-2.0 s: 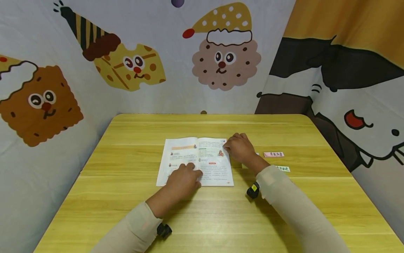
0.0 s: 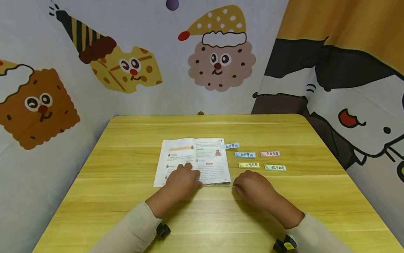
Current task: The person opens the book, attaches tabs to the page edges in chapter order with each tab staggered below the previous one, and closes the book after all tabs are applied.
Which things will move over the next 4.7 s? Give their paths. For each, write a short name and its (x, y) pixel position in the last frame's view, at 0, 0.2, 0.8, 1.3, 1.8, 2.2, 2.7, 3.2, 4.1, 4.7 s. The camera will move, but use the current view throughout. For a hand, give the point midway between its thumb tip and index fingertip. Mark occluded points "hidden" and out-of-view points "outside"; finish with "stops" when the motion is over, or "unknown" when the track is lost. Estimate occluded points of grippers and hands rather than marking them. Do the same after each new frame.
blue sticky tab: (230, 146) (230, 146) (230, 146) (228, 138) (193, 127) (165, 142) (159, 148) stops
left hand: (200, 183) (200, 183) (199, 183) (201, 172) (193, 157) (192, 165) (197, 178) (200, 178) (203, 180) (204, 183)
right hand: (236, 189) (233, 191) (218, 181) (218, 183) (219, 183) (220, 184) (220, 184) (222, 185) (225, 179) (223, 173)

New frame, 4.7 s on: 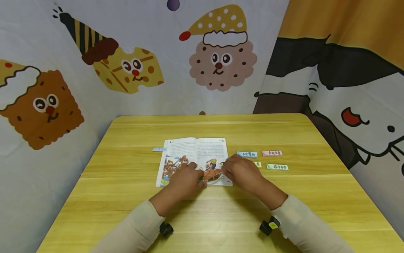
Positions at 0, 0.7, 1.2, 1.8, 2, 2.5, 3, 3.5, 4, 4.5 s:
left hand: (206, 182) (203, 178) (204, 171) (196, 155) (193, 154) (190, 158) (191, 162) (198, 173) (197, 177) (202, 178)
right hand: (224, 173) (224, 179) (224, 182) (223, 182) (223, 182) (224, 182) (224, 183) (223, 182) (224, 182) (227, 180)

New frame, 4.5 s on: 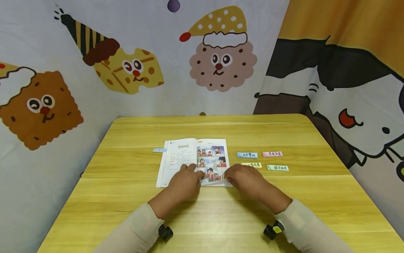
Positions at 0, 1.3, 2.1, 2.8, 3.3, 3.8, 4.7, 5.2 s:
left hand: (203, 179) (204, 177) (203, 173) (196, 157) (191, 157) (189, 160) (194, 169) (199, 178)
right hand: (228, 180) (219, 168) (221, 185) stops

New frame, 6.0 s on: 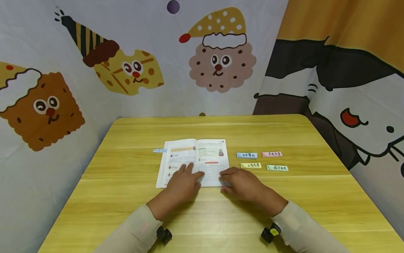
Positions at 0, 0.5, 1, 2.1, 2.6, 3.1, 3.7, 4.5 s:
right hand: (222, 186) (228, 179) (236, 173) (247, 165) stops

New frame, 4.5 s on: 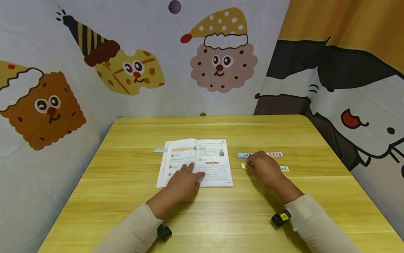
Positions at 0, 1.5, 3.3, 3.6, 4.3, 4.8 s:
yellow sticky tab: (246, 165) (236, 157) (232, 153) stops
right hand: (249, 167) (235, 157) (229, 154) stops

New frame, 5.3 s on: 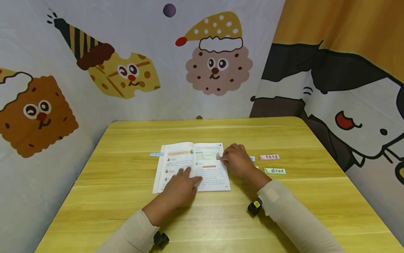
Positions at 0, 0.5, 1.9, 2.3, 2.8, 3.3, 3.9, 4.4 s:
yellow sticky tab: (228, 158) (229, 158) (229, 158) (232, 157) (226, 146) (187, 135) (157, 155) (155, 162)
left hand: (200, 185) (201, 185) (203, 185) (204, 186) (199, 169) (202, 175) (193, 181) (193, 182)
right hand: (223, 162) (226, 172) (222, 187) (217, 184) (219, 187) stops

